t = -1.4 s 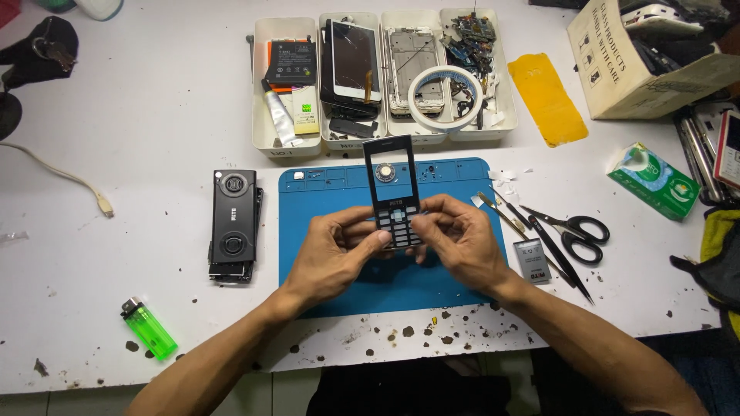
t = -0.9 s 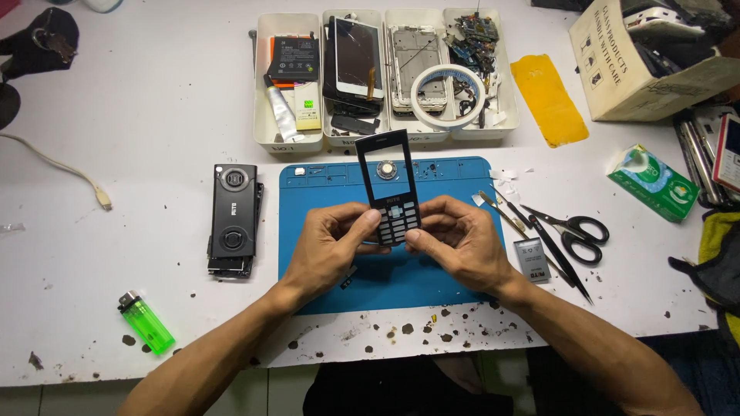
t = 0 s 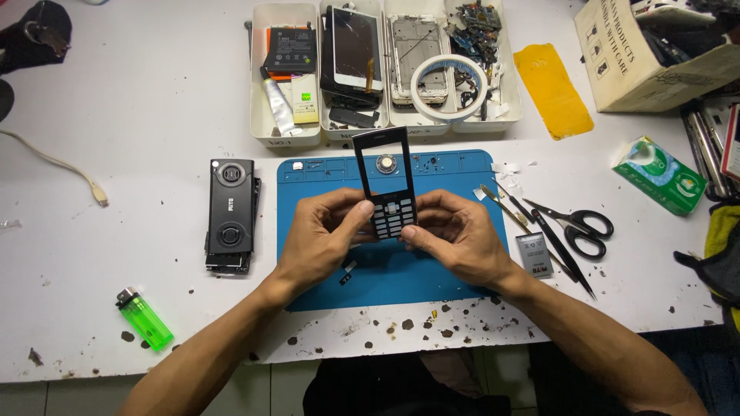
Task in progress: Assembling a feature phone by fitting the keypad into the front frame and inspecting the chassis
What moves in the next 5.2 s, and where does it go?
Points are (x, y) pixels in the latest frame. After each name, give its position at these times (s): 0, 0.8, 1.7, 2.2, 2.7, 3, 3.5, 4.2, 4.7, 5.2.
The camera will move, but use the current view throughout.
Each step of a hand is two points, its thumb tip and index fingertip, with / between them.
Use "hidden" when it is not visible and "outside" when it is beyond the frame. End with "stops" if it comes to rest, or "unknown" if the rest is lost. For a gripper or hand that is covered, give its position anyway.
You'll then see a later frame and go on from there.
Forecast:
black phone front frame with keypad: (387, 187) (388, 185) (397, 194) (392, 191) (393, 193) (394, 193) (397, 188) (401, 184) (404, 189) (410, 191)
left hand: (371, 204)/(385, 201) (374, 208)/(388, 195) (386, 223)/(395, 197) (381, 224)/(389, 196) (383, 224)/(390, 198) (382, 225)/(389, 197) (382, 229)/(380, 181) (378, 234)/(382, 176) (384, 236)/(389, 182) (393, 235)/(392, 197)
right hand: (404, 235)/(402, 211) (405, 231)/(404, 213) (409, 231)/(410, 228) (417, 229)/(415, 215) (418, 222)/(414, 212) (419, 220)/(417, 210) (417, 226)/(419, 209) (416, 234)/(414, 209) (413, 237)/(410, 211) (403, 236)/(404, 215)

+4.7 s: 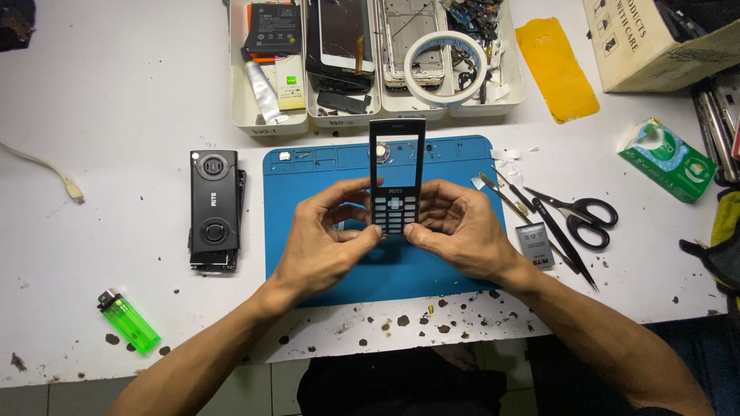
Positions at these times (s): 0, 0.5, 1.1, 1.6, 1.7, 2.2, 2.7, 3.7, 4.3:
black phone front frame with keypad: (397, 180) (403, 182) (403, 182) (394, 174) (392, 174) (396, 181) (388, 183) (409, 180) (389, 243)
left hand: (376, 231)/(380, 173) (385, 229)/(383, 189) (385, 226)/(386, 193) (377, 218)/(380, 188) (379, 222)/(382, 188) (379, 233)/(389, 187) (369, 228)/(381, 187) (372, 218)/(380, 181) (372, 210)/(375, 186)
right hand: (406, 230)/(403, 203) (396, 230)/(397, 208) (399, 232)/(400, 206) (400, 229)/(391, 211) (401, 229)/(392, 213) (401, 231)/(395, 219) (394, 233)/(387, 219) (404, 220)/(401, 204) (423, 213)/(404, 206)

